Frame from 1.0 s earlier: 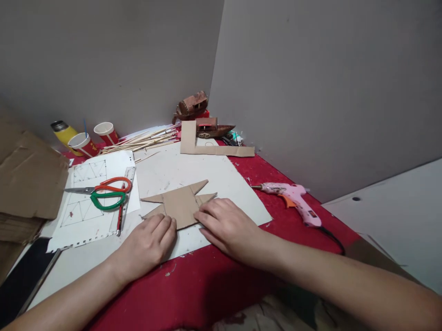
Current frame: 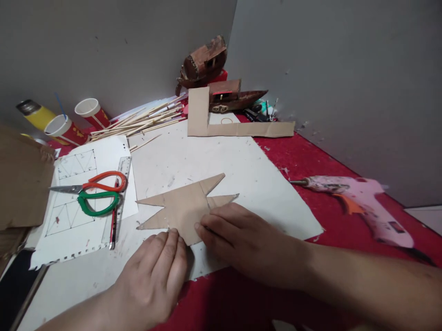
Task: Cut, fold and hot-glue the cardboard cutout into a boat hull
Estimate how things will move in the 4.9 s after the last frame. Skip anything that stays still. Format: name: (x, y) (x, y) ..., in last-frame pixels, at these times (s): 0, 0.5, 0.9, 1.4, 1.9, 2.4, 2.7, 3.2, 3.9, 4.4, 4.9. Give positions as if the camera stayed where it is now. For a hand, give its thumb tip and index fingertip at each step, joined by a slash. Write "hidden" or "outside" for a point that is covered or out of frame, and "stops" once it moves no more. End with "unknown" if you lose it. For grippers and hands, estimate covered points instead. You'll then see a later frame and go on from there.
spiky cardboard hull cutout: (186, 211) (185, 210) (183, 208) (184, 208) (181, 207) (181, 207) (181, 207) (182, 206) (184, 203) (178, 205) (177, 205)
left hand: (175, 269)/(186, 244) (176, 271)/(187, 247) (179, 264)/(189, 240) (183, 260)/(191, 242) (167, 254)/(178, 237) (172, 256)/(182, 236) (175, 254)/(184, 236) (175, 224)/(183, 230) (177, 219)/(170, 227) (176, 221)/(173, 228) (175, 220)/(169, 225)
right hand: (209, 240)/(199, 236) (211, 245)/(196, 238) (204, 241)/(193, 237) (203, 243)/(195, 241) (205, 229)/(207, 236) (204, 235)/(200, 236) (202, 236)/(194, 235) (200, 218)/(199, 228) (200, 215)/(205, 222) (184, 218)/(186, 224) (182, 216)/(189, 218)

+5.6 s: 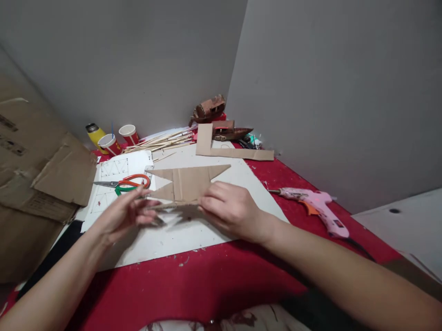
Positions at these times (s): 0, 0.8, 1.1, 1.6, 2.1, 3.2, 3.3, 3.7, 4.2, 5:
spiky cardboard hull cutout: (188, 188) (177, 196) (172, 194) (193, 208) (187, 223) (189, 228) (189, 228) (190, 228) (173, 224) (194, 217)
left hand: (149, 189)/(153, 193) (168, 214)/(173, 215) (165, 212)/(171, 217) (163, 263)/(176, 238) (196, 217)/(203, 207) (197, 216)/(205, 218) (196, 215)/(205, 216) (197, 218)/(204, 220) (181, 212)/(186, 205) (191, 239)/(193, 247)
right hand: (200, 205)/(202, 209) (225, 208)/(219, 204) (230, 172)/(223, 173) (207, 199)/(212, 209) (203, 218)/(203, 219) (201, 219)/(201, 225) (202, 219)/(201, 224) (199, 219)/(201, 222) (215, 207)/(204, 194) (209, 232)/(212, 240)

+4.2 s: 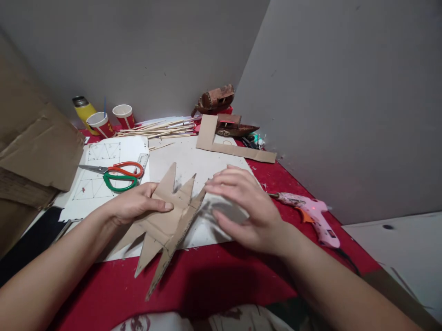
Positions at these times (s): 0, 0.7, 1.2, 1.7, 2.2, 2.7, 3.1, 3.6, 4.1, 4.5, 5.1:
spiky cardboard hull cutout: (166, 222) (188, 215) (193, 215) (191, 214) (191, 214) (188, 217) (181, 216) (184, 221) (188, 230) stops
left hand: (176, 210)/(181, 202) (183, 238)/(185, 246) (185, 230)/(184, 240) (181, 229)/(183, 235) (184, 225)/(177, 233) (181, 227)/(173, 231) (171, 229)/(162, 236) (168, 241)/(171, 240) (171, 246)/(177, 232) (179, 216)/(174, 214) (180, 218)/(171, 211)
right hand: (215, 208)/(205, 193) (202, 231)/(204, 239) (201, 230)/(202, 238) (201, 227)/(210, 232) (198, 226)/(208, 224) (194, 229)/(202, 224) (195, 231)/(203, 226) (203, 246)/(204, 241) (202, 221)/(204, 217) (201, 215)/(203, 217) (200, 219)/(202, 216)

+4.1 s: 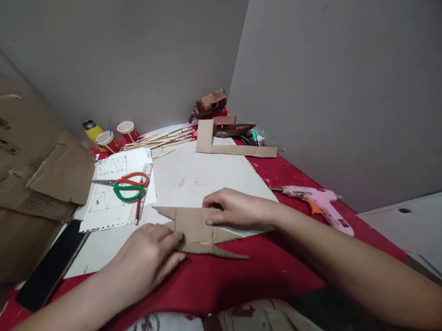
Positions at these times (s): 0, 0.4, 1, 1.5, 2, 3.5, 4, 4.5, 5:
spiky cardboard hull cutout: (195, 231) (195, 229) (196, 230) (195, 230) (195, 229) (195, 237) (196, 242) (204, 183) (183, 168)
left hand: (179, 246)/(185, 234) (185, 219)/(180, 217) (185, 221)/(177, 215) (186, 220)/(180, 215) (184, 218)/(179, 215) (188, 221)/(186, 228) (187, 230)/(181, 236) (147, 165)/(142, 147) (159, 148)/(188, 144)
right hand: (207, 222)/(209, 218) (205, 216)/(208, 218) (205, 220)/(207, 217) (204, 220)/(208, 217) (205, 219)/(206, 217) (207, 223)/(206, 229) (210, 234)/(210, 239) (228, 186)/(225, 190) (204, 176)/(200, 185)

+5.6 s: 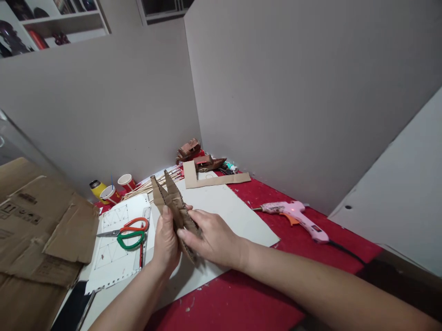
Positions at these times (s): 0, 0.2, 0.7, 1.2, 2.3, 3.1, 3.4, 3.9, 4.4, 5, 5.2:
spiky cardboard hull cutout: (177, 217) (179, 216) (174, 220) (177, 226) (197, 257) (201, 255) stops
left hand: (166, 206)/(183, 202) (166, 205)/(184, 203) (156, 196)/(173, 199) (153, 199)/(176, 201) (190, 243)/(190, 249) (189, 243)/(188, 252) (190, 243)/(191, 247) (193, 242)/(193, 252) (190, 242)/(191, 249) (185, 244)/(187, 248) (187, 243)/(187, 251)
right hand: (182, 230)/(182, 225) (181, 237)/(180, 221) (180, 248)/(176, 222) (184, 227)/(182, 223) (196, 241)/(198, 243) (200, 240)/(205, 244) (203, 241)/(205, 242) (202, 242)/(204, 247) (208, 238)/(212, 241) (212, 239)/(216, 241) (212, 239)/(217, 242)

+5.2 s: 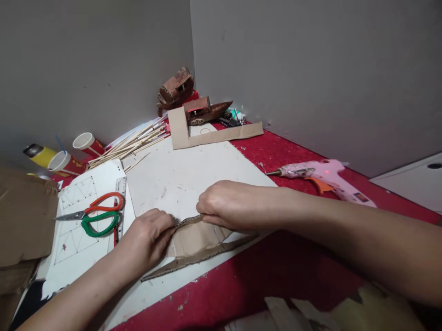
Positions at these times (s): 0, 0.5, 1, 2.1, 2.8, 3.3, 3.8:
spiky cardboard hull cutout: (196, 240) (193, 238) (196, 239) (192, 235) (198, 234) (186, 214) (196, 220)
left hand: (173, 227)/(173, 237) (174, 228)/(174, 227) (183, 221)/(182, 233) (176, 218)/(171, 231) (193, 217)/(194, 225) (172, 199)/(174, 203) (177, 201)/(194, 182)
right hand: (207, 218)/(213, 221) (200, 218)/(204, 220) (196, 219)/(201, 219) (214, 208)/(215, 213) (202, 218)/(206, 221) (214, 164)/(209, 170) (227, 236)/(189, 208)

